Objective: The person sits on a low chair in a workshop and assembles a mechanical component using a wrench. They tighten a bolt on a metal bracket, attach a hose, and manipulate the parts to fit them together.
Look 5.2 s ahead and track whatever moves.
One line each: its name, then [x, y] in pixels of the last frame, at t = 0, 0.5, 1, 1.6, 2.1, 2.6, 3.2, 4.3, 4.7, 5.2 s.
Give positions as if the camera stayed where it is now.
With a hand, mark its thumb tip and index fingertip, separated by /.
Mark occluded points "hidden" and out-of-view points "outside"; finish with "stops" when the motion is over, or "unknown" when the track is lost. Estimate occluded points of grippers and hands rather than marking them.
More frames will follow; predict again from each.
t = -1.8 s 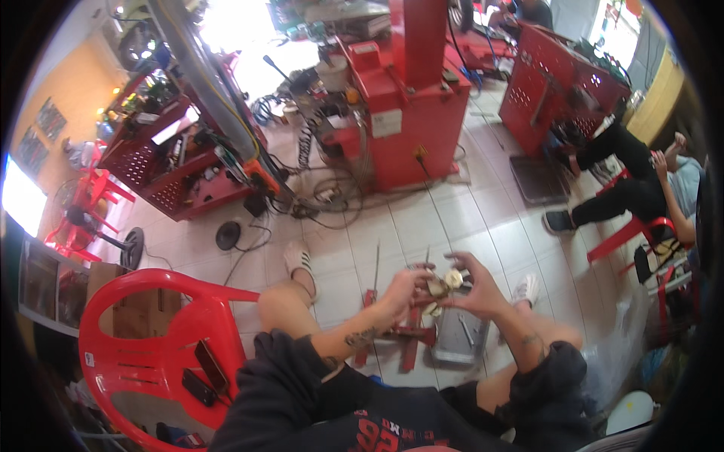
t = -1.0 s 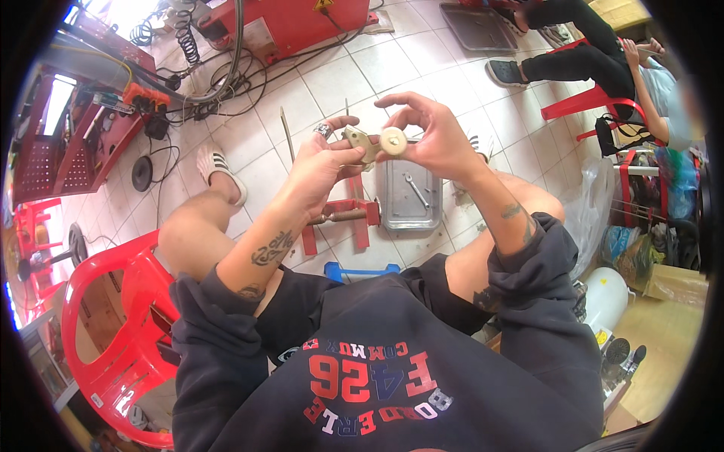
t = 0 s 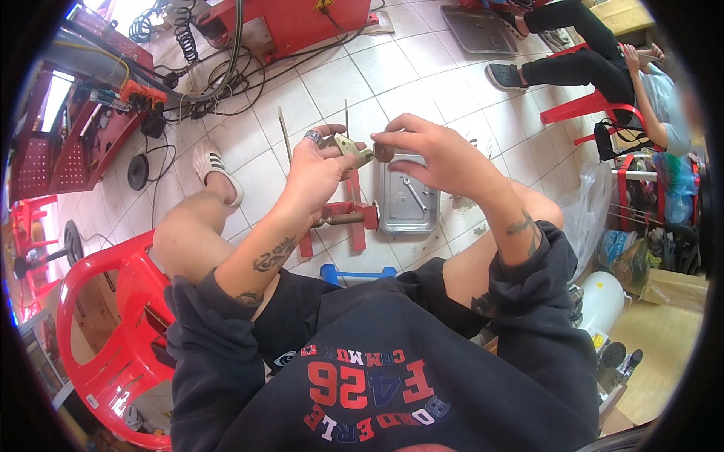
brass-coloured metal bracket with knobs: [363, 153] [365, 148] [366, 152] [367, 150] [363, 156] [369, 157] [369, 158] [360, 137] [367, 137] [366, 138]
left hand: [352, 155]/[343, 132] [352, 151]/[344, 128] [354, 155]/[350, 131] [361, 157]/[354, 135] [355, 158]/[355, 134] [357, 159]/[356, 135] [359, 161]/[358, 138] [344, 134]/[344, 111] [354, 136]/[351, 110] [356, 137]/[348, 111]
right hand: [395, 174]/[379, 141] [390, 204]/[382, 161] [394, 200]/[396, 159] [387, 190]/[372, 162] [395, 177]/[370, 145] [389, 179]/[391, 149] [387, 176]/[394, 153] [383, 145]/[374, 132] [376, 150]/[368, 139] [381, 152]/[376, 141]

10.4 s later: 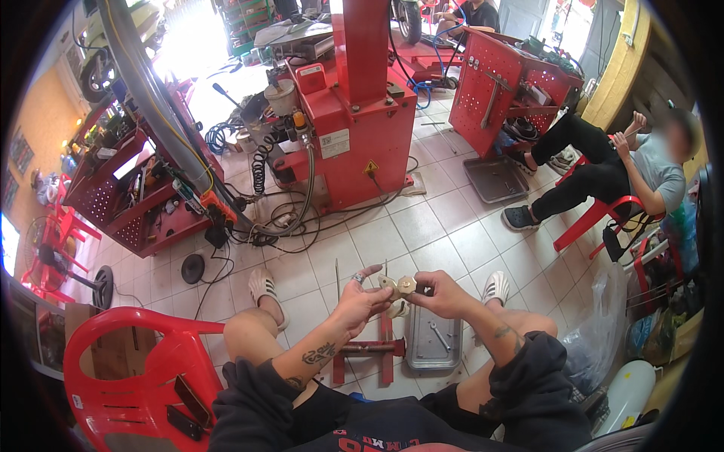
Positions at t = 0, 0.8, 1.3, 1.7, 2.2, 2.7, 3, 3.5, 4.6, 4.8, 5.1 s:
brass-coloured metal bracket with knobs: [399, 292] [396, 289] [395, 290] [397, 291] [399, 294] [398, 293] [398, 295] [406, 283] [358, 263] [339, 247] [365, 286]
left hand: [389, 287]/[378, 270] [388, 286]/[378, 268] [388, 286]/[377, 270] [390, 288]/[377, 270] [390, 290]/[378, 272] [390, 289]/[379, 271] [391, 291]/[380, 270] [374, 266]/[376, 268] [364, 257]/[367, 256] [345, 245]/[345, 237] [364, 288]/[362, 280]
right hand: [404, 302]/[407, 293] [402, 297]/[405, 283] [400, 300]/[404, 289] [404, 301]/[405, 291] [403, 304]/[407, 291] [403, 304]/[402, 294] [404, 303]/[404, 297] [413, 281]/[409, 271] [416, 279]/[397, 271] [420, 262]/[414, 259] [407, 270]/[403, 271]

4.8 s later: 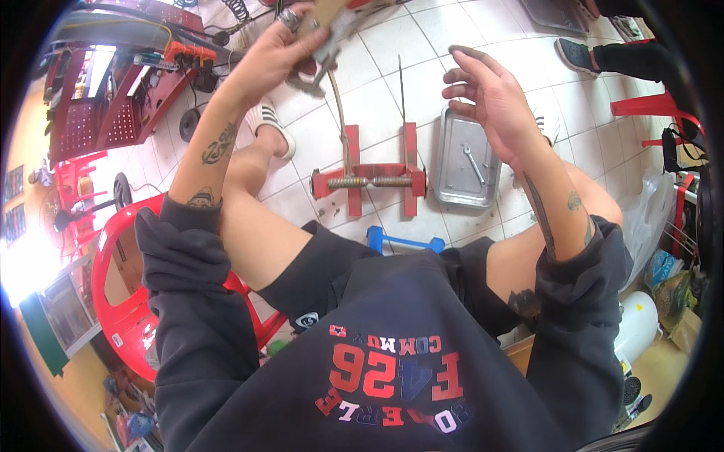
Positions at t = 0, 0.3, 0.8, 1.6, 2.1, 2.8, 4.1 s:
brass-coloured metal bracket with knobs: [321, 40] [375, 95] [376, 83] [389, 67] [379, 23] [393, 59] [401, 59]
left hand: [327, 35]/[332, 26] [372, 97]/[372, 86] [363, 86]/[358, 82] [367, 68]/[366, 63] [355, 33]/[352, 36] [369, 57]/[375, 50] [375, 61]/[383, 51]
right hand: [457, 58]/[447, 56] [436, 73]/[432, 75] [423, 95]/[426, 85] [405, 88]/[406, 75] [403, 78]/[420, 54] [403, 90]/[415, 65] [410, 82]/[412, 63]

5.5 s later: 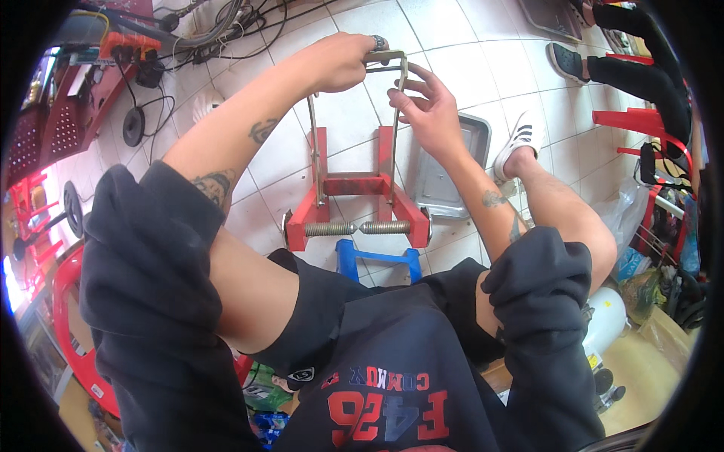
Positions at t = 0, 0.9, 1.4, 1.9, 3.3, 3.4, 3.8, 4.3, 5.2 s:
brass-coloured metal bracket with knobs: [380, 60] [378, 55] [380, 55] [381, 51] [384, 50] [381, 51] [376, 49] [381, 35] [372, 45]
left hand: [351, 61]/[381, 52] [340, 57]/[372, 50] [343, 59]/[374, 47] [351, 53]/[373, 43] [360, 48]/[373, 43] [356, 54]/[370, 47] [343, 52]/[375, 45] [342, 38]/[373, 33] [345, 46]/[371, 43]
right hand: [391, 93]/[407, 66] [388, 87]/[393, 59] [390, 85]/[407, 61] [391, 84]/[407, 61] [390, 86]/[412, 48] [388, 86]/[405, 47] [395, 83]/[405, 50] [396, 81]/[408, 46] [393, 81]/[400, 51]

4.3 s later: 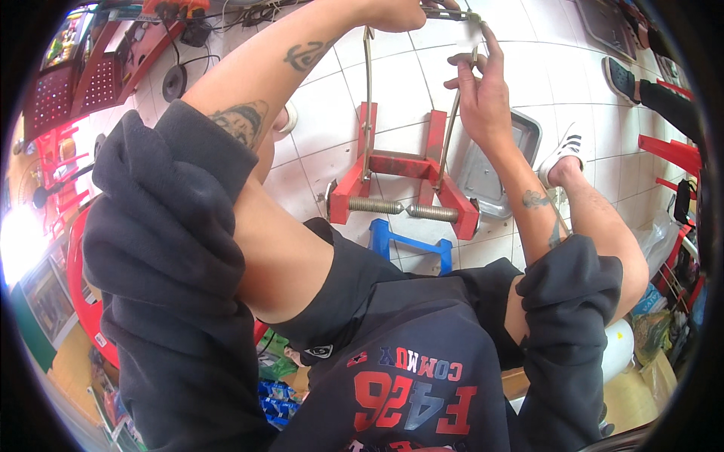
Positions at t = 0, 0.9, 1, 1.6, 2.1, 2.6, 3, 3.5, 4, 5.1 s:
brass-coloured metal bracket with knobs: [450, 16] [441, 24] [440, 23] [437, 29] [450, 35] [451, 38] [453, 41] [447, 36] [449, 40] [448, 44]
left hand: [410, 13]/[441, 13] [413, 21]/[439, 22] [407, 21]/[438, 23] [391, 24]/[438, 17] [453, 58]/[448, 27] [456, 66]/[456, 32] [455, 65]/[459, 36] [447, 53]/[448, 33] [453, 69]/[454, 37] [456, 76]/[448, 41]
right hand: [462, 65]/[477, 32] [459, 65]/[469, 35] [459, 65]/[468, 36] [472, 67]/[486, 49] [492, 148]/[496, 142] [488, 148]/[496, 149] [488, 147]/[490, 147] [502, 177]/[509, 178] [506, 160]/[510, 164] [507, 108]/[509, 106]

